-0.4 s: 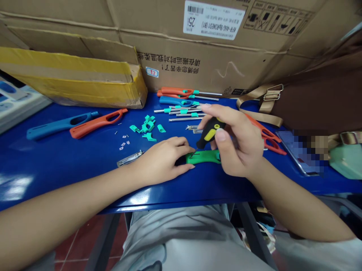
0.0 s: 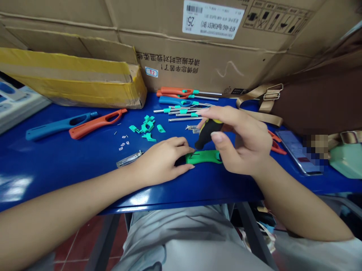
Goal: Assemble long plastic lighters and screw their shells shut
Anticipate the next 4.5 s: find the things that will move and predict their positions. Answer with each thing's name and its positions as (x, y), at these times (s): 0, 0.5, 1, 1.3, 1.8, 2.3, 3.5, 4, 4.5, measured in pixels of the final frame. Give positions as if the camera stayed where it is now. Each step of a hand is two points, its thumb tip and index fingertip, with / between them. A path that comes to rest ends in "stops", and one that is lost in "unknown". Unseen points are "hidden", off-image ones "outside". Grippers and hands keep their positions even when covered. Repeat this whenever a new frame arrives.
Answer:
right hand: (211, 135)/(200, 115) (203, 140)/(203, 122) (211, 136)/(204, 120) (202, 142)/(200, 126) (209, 139)/(197, 119) (214, 136)/(195, 117) (200, 139)/(197, 121) (199, 145)/(198, 122) (214, 133)/(209, 109)

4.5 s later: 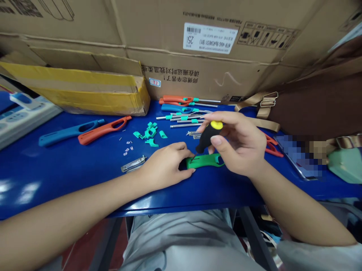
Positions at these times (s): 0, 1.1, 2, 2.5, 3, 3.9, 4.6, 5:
black and yellow screwdriver: (206, 139) (210, 147) (208, 148) (208, 148) (208, 146) (212, 129) stops
green long lighter: (209, 160) (189, 133) (183, 106) (186, 106) (186, 107) (182, 107) stops
red lighter shell half: (273, 150) (273, 150) (273, 150) (273, 150) (273, 150) (259, 141) (201, 153) (199, 158)
red lighter shell half: hidden hidden (266, 143) (266, 143) (266, 143) (260, 143) (200, 157) (197, 164)
left hand: (192, 170)/(193, 162) (166, 129)/(174, 126) (175, 109)/(176, 104) (177, 110)/(176, 104) (176, 110)/(176, 103) (170, 176)/(181, 164) (183, 168)/(187, 149) (186, 166)/(190, 150)
right hand: (212, 140)/(207, 120) (218, 151)/(211, 149) (217, 153)/(211, 149) (217, 153)/(211, 149) (217, 150)/(211, 147) (247, 140)/(241, 128) (204, 162)/(199, 155) (197, 166)/(191, 158)

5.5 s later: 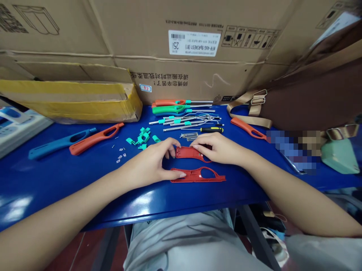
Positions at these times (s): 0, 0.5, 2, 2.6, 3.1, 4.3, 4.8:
plain metal tube with wires: hidden hidden (190, 98) (211, 60) (230, 63) (220, 83) (224, 76)
left hand: (186, 176)/(181, 151) (180, 186)/(181, 175) (184, 180)/(178, 170) (183, 176)/(182, 167) (179, 128)/(185, 124) (182, 116)/(184, 116) (182, 120)/(182, 120)
right hand: (196, 147)/(191, 152) (195, 155)/(192, 153) (199, 104)/(199, 105) (216, 78)/(223, 80) (226, 83)/(230, 87) (218, 95)/(223, 96) (230, 86)/(231, 87)

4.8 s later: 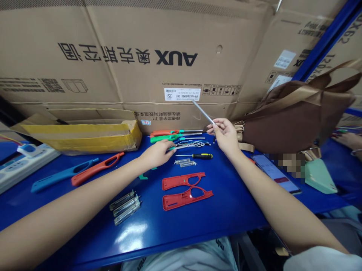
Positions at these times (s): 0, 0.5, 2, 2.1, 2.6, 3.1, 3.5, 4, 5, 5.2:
plain metal tube with wires: (206, 116) (184, 143) (177, 158) (175, 152) (167, 144) (175, 147) hidden hidden hidden hidden
wired metal tube with teal collar: hidden hidden hidden hidden (175, 154) (188, 138) (198, 119) (221, 106) (186, 159) (189, 168)
left hand: (176, 149)/(176, 148) (177, 149)/(178, 148) (167, 165)/(167, 166) (164, 161)/(163, 161) (155, 149)/(154, 151) (168, 151)/(168, 153) (176, 153)/(177, 149) (182, 147)/(181, 147) (176, 145)/(178, 158) (181, 177)/(179, 183)
right hand: (211, 123)/(213, 123) (200, 144)/(197, 142) (202, 140)/(199, 138) (203, 139)/(200, 138) (184, 152)/(185, 154) (202, 136)/(203, 137) (210, 126)/(211, 120) (221, 120)/(219, 118) (202, 157)/(201, 156) (204, 164)/(202, 163)

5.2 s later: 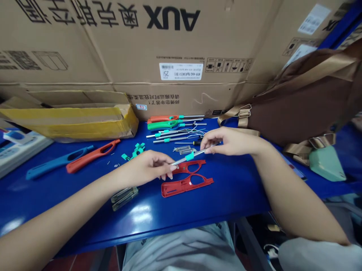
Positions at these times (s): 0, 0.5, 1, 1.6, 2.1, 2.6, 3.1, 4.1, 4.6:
red lighter shell half: (185, 185) (185, 185) (185, 185) (185, 185) (185, 185) (185, 185) (185, 185) (179, 183) (178, 183)
wired metal tube with teal collar: (188, 157) (187, 169) (190, 172) (194, 131) (188, 149) (184, 152) (184, 170) (208, 163) (209, 168)
left hand: (179, 167)/(178, 173) (176, 175)/(179, 177) (176, 179)/(183, 175) (181, 176)/(180, 159) (176, 167)/(177, 176) (174, 165)/(176, 177) (178, 168)/(180, 185) (168, 193)/(168, 183) (172, 183)/(173, 183)
right hand: (204, 153)/(202, 152) (189, 175)/(189, 173) (196, 176)/(199, 175) (191, 147)/(193, 146) (178, 160)/(180, 157) (186, 142)/(191, 145) (183, 175)/(180, 176) (202, 174)/(205, 170) (204, 179)/(208, 172)

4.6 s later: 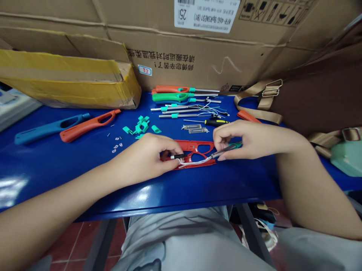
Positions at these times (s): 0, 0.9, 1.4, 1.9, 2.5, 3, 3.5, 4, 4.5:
wired metal tube with teal collar: (228, 148) (226, 159) (223, 160) (226, 158) (220, 161) (211, 166) (211, 167) (229, 154) (232, 148)
left hand: (182, 161)/(183, 161) (183, 160)/(185, 159) (184, 159)/(185, 158) (183, 159)/(184, 157) (190, 156)/(193, 149) (195, 169)/(199, 166) (194, 170)/(198, 167) (194, 163)/(192, 155) (189, 154)/(185, 163)
right hand: (220, 160)/(225, 153) (222, 165)/(228, 162) (219, 169)/(231, 161) (221, 163)/(225, 163) (215, 166)/(212, 169) (208, 171)/(207, 174) (208, 170)/(208, 175) (221, 162)/(223, 158) (223, 157)/(225, 153)

